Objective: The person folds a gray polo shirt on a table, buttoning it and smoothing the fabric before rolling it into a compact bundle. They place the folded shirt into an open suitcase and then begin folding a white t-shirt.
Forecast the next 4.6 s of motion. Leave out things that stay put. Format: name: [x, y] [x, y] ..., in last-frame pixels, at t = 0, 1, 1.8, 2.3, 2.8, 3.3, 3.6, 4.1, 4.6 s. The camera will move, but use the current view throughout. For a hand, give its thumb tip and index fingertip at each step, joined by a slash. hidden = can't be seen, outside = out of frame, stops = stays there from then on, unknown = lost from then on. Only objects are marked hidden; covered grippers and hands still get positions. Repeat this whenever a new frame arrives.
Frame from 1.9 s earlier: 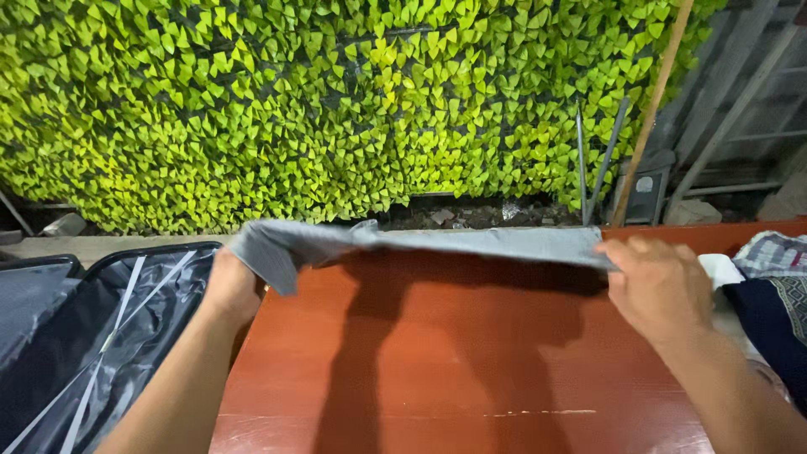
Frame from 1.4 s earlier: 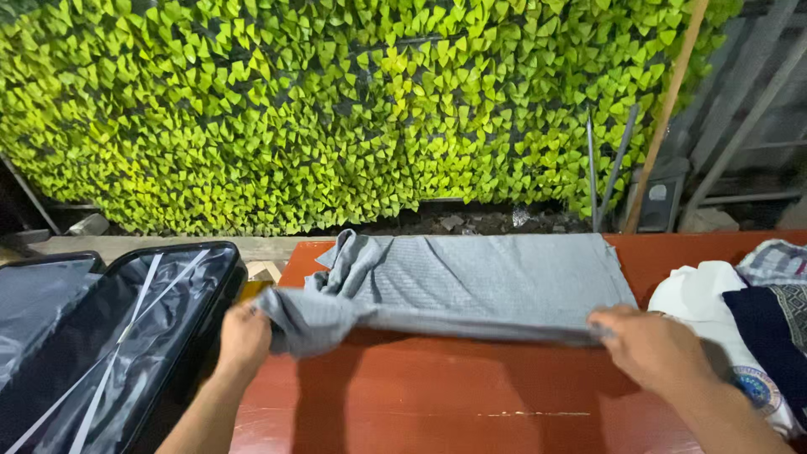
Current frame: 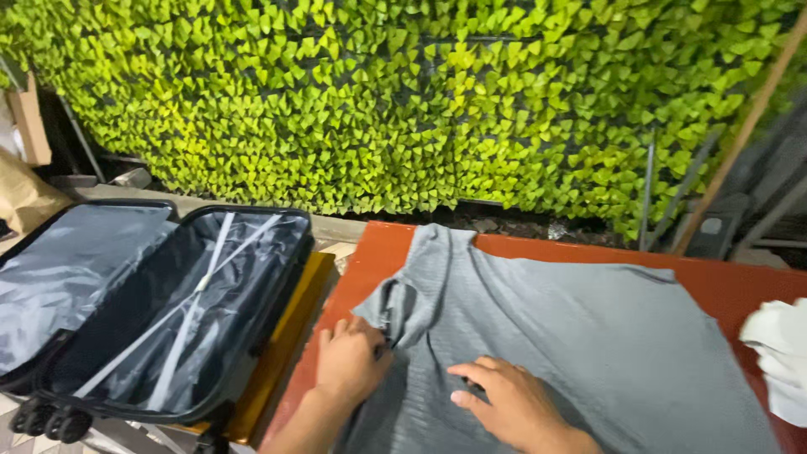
gray polo shirt: [542, 347] [525, 344] [542, 349] [543, 352] [540, 347] [536, 352] [540, 343] [535, 349] [522, 367]
left hand: [387, 357]/[377, 351] [432, 314]/[421, 283] [479, 306]/[458, 279] [489, 311]/[456, 274] [496, 308]/[457, 272] [424, 276]/[409, 255] [447, 313]/[440, 290] [402, 417]/[399, 356] [378, 453]/[397, 420]
right hand: [457, 401]/[452, 370] [589, 341]/[592, 311] [662, 296]/[675, 278] [680, 291]/[691, 287] [583, 301]/[578, 270] [619, 302]/[627, 271] [558, 354]/[552, 312] [573, 407]/[583, 356] [540, 441]/[545, 395]

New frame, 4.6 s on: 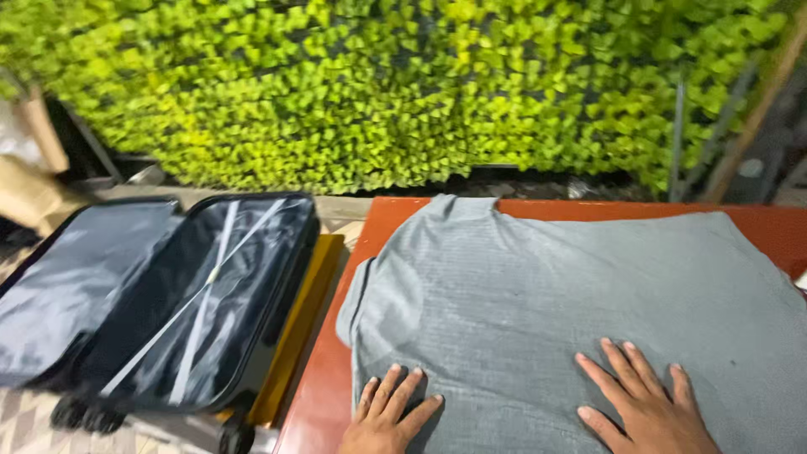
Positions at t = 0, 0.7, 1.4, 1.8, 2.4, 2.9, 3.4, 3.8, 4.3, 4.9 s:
gray polo shirt: [561, 334] [577, 346] [597, 372] [583, 369] [592, 365] [575, 372] [568, 356] [571, 361] [582, 370] [579, 370]
left hand: [419, 428]/[435, 396] outside/[366, 449] outside outside outside outside/[478, 452] outside/[505, 447] outside/[509, 452] outside/[496, 395] [402, 410]/[378, 374]
right hand: [586, 409]/[588, 362] outside/[448, 448] outside outside outside outside/[671, 429] outside outside outside/[692, 394] outside/[676, 397]

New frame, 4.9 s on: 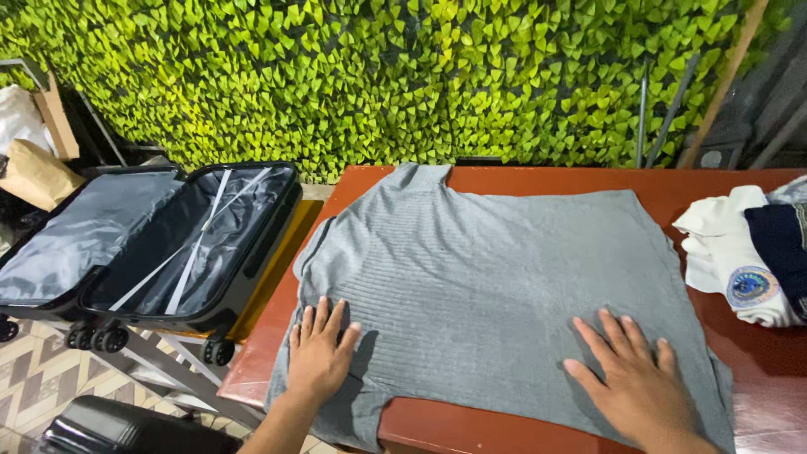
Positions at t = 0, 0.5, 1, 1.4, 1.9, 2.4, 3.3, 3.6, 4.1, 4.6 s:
gray polo shirt: [498, 296] [510, 301] [490, 294] [501, 274] [497, 279] [506, 254] [503, 273] [491, 290] [508, 306] [508, 304]
left hand: [354, 327]/[337, 301] [329, 360]/[317, 351] [314, 372]/[332, 374] [295, 306]/[336, 307] [280, 312]/[310, 314] [344, 258]/[327, 254] [304, 286]/[312, 277] [296, 315]/[302, 313] [392, 336]/[390, 307] [403, 325]/[398, 299]
right hand: [566, 363]/[576, 320] [560, 419]/[554, 386] [568, 435]/[581, 397] [620, 425]/[619, 389] [712, 363]/[704, 349] [673, 298]/[700, 259] [709, 343]/[701, 302] [710, 380]/[692, 345] [535, 327]/[544, 300] [435, 303]/[441, 303]

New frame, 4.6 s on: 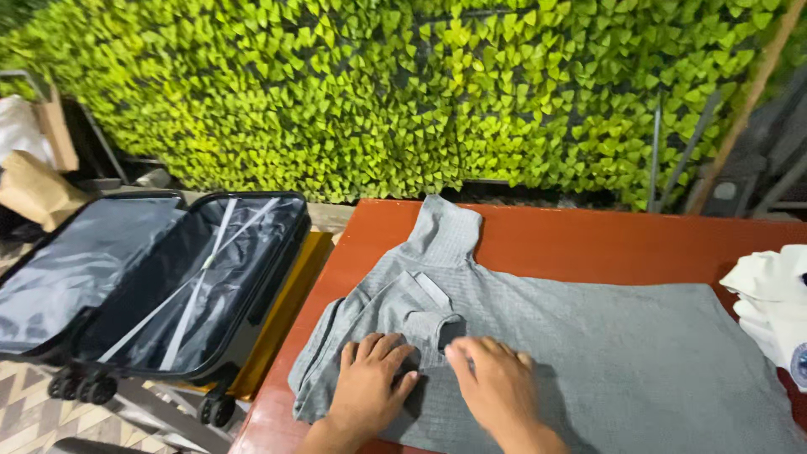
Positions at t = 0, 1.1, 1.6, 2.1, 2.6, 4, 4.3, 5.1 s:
gray polo shirt: [536, 359] [538, 337] [538, 320] [537, 330] [517, 322] [530, 345] [536, 354] [542, 343]
left hand: [419, 381]/[412, 349] [397, 291]/[402, 284] [398, 290]/[395, 286] [406, 267]/[408, 263] [412, 277]/[404, 255] [318, 421]/[319, 403] [309, 432]/[309, 414] [411, 417]/[412, 384]
right hand: [454, 356]/[459, 353] [457, 318]/[459, 300] [463, 305]/[465, 297] [463, 307]/[472, 294] [418, 272]/[424, 259] [513, 429]/[512, 420] [511, 439]/[513, 436] [469, 345]/[473, 338]

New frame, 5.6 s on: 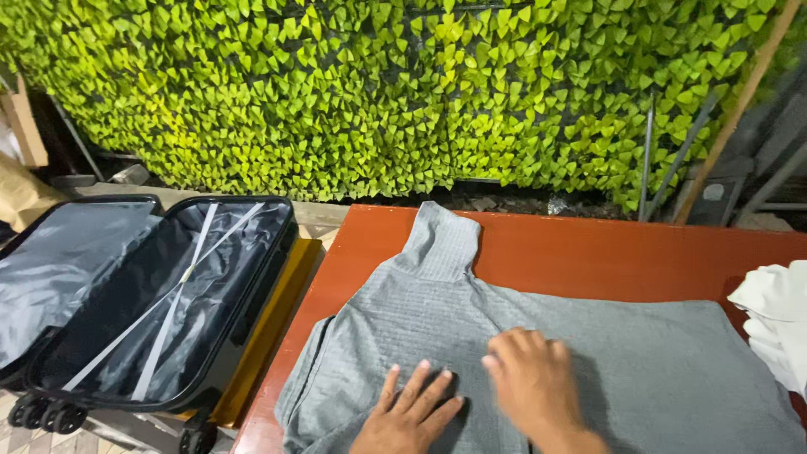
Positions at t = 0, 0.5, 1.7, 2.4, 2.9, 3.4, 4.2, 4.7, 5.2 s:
gray polo shirt: [517, 372] [515, 366] [537, 356] [549, 364] [520, 384] [522, 382] [520, 390] [532, 392] [526, 393]
left hand: [439, 430]/[451, 401] [444, 354]/[444, 315] [415, 256]/[391, 240] [391, 251]/[391, 252] [364, 368]/[367, 368] [323, 372]/[322, 368] [321, 360]/[318, 332] [347, 400]/[359, 363] [354, 414]/[370, 367]
right hand: [488, 366]/[493, 349] [504, 382]/[500, 336] [691, 316]/[687, 302] [744, 354]/[735, 334] [712, 401]/[708, 393] [724, 409]/[718, 401] [744, 428]/[736, 408] [641, 395]/[640, 384] [416, 399]/[416, 375]

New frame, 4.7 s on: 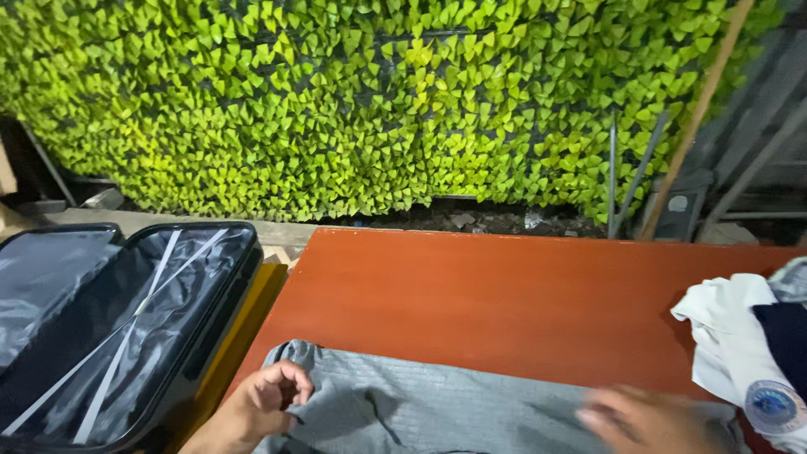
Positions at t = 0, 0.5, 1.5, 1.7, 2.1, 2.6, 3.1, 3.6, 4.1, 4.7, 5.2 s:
gray polo shirt: [479, 416] [465, 420] [480, 444] outside outside outside outside [484, 437] [491, 443] [531, 442] [470, 443]
left hand: [292, 432]/[305, 393] [294, 449]/[313, 398] outside outside outside outside [292, 397]/[282, 382] [302, 334]/[301, 317] [463, 434]/[477, 411] outside/[540, 401] [412, 422]/[409, 380]
right hand: [585, 415]/[588, 402] [356, 430]/[360, 405] outside outside outside outside outside/[427, 446] [572, 432]/[578, 392] [579, 425]/[575, 380] [638, 453]/[641, 405] [485, 453]/[486, 383]

